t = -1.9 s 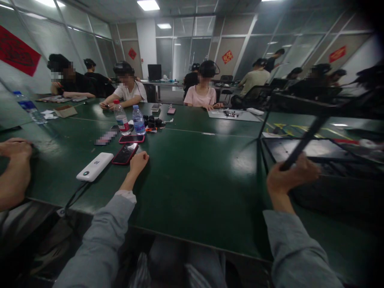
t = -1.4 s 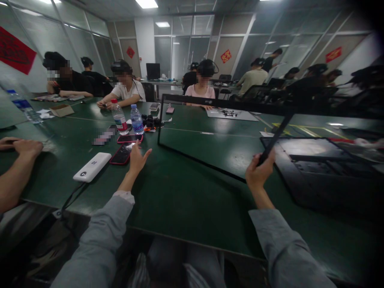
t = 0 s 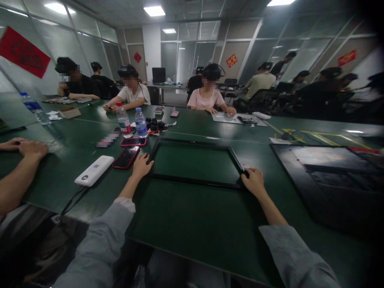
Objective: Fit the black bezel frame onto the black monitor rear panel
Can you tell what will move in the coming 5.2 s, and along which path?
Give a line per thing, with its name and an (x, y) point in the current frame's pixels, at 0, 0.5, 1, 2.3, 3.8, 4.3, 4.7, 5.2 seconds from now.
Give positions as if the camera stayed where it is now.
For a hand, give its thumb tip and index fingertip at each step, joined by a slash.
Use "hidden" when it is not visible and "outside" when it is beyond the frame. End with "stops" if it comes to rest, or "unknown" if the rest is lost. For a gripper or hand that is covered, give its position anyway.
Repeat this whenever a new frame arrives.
black bezel frame: (195, 162) (194, 163) (194, 163) (197, 151) (198, 161) (202, 156) (206, 140) (210, 145)
black monitor rear panel: (336, 178) (336, 178) (336, 178) (336, 178) (336, 178) (304, 173) (271, 167) (213, 157)
left hand: (152, 161)/(150, 156) (152, 160)/(150, 156) (151, 161)/(152, 157) (150, 154)/(150, 147) (166, 175)/(161, 171) (166, 170)/(161, 167) (164, 165)/(160, 163) (166, 167)/(161, 163)
right hand: (243, 174)/(243, 170) (243, 174)/(243, 168) (243, 174)/(243, 169) (250, 168)/(252, 161) unknown

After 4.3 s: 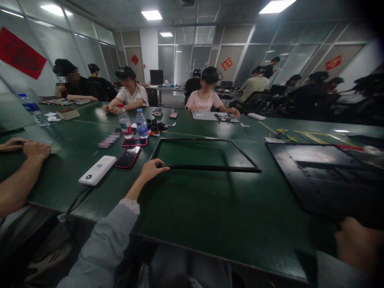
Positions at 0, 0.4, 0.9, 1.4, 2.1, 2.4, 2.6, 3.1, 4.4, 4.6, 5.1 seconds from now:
black bezel frame: (202, 154) (206, 139) (210, 144) (208, 150) (199, 152) (196, 153) (197, 152) (198, 153) (198, 157) stops
black monitor rear panel: (301, 168) (273, 163) (217, 151) (216, 157) stops
left hand: (168, 168)/(163, 166) (167, 163)/(162, 162) (169, 165)/(163, 162) (178, 171)/(176, 166) (157, 156)/(153, 151) (153, 156)/(151, 153) (154, 155)/(151, 153) (154, 154)/(152, 153) (149, 150)/(141, 155) (144, 151)/(134, 157) (146, 157)/(136, 163)

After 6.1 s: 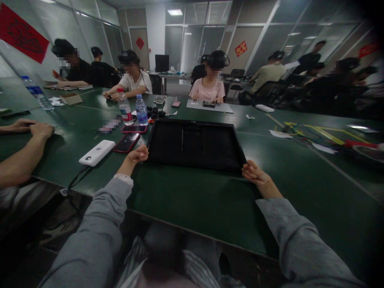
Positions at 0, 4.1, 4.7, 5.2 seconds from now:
black bezel frame: (195, 145) hidden (201, 134) (202, 132)
left hand: (149, 147)/(138, 150) (155, 142)/(156, 141) (150, 137)/(149, 135) (149, 136)/(150, 137)

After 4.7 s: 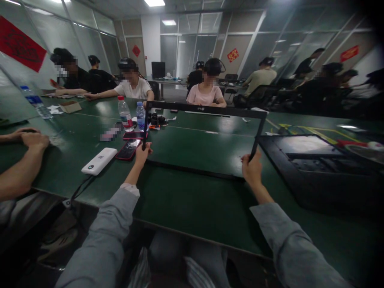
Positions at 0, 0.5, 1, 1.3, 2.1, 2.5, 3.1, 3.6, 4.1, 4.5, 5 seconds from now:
black bezel frame: (202, 139) (203, 137) (194, 149) (194, 150) stops
left hand: (152, 143)/(150, 142) (151, 143)/(152, 143) (154, 150)/(154, 151) (154, 151)/(154, 152) (155, 152)/(155, 152) (153, 151)/(154, 154) (153, 152)/(152, 150) stops
right hand: (246, 155)/(255, 146) (250, 158)/(256, 151) (239, 163)/(241, 158) (239, 163)/(241, 159) (239, 163)/(240, 159) (239, 163)/(241, 159) (240, 164)/(240, 160) (239, 164)/(238, 162) (240, 164)/(239, 160) (239, 163)/(240, 157) (238, 163)/(239, 157)

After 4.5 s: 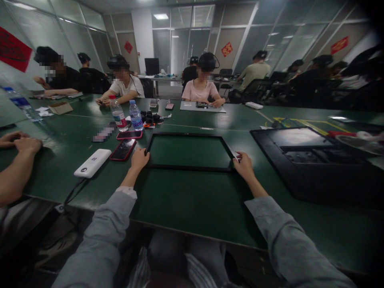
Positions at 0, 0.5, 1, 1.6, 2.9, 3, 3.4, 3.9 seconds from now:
left hand: (149, 153)/(147, 151) (148, 152)/(147, 150) (150, 152)/(149, 146) (151, 153)/(151, 147) (159, 155)/(157, 148) (160, 155)/(157, 148) (164, 162)/(159, 149) (164, 164)/(161, 153)

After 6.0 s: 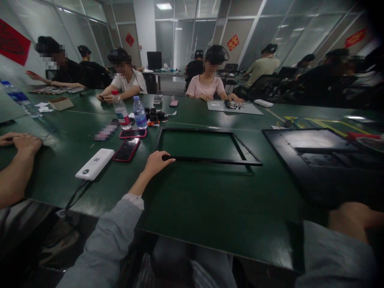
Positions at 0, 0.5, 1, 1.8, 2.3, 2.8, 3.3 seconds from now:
black bezel frame: (204, 146) (207, 141) (220, 129) (211, 139) (209, 140) (204, 143) (204, 144)
black monitor rear panel: hidden hidden (238, 142) (204, 143) stops
left hand: (174, 160)/(169, 157) (174, 156)/(169, 155) (172, 153)/(167, 151) (174, 158)/(170, 153) (170, 160)/(167, 156) (170, 159)/(165, 148) (162, 148)/(156, 142)

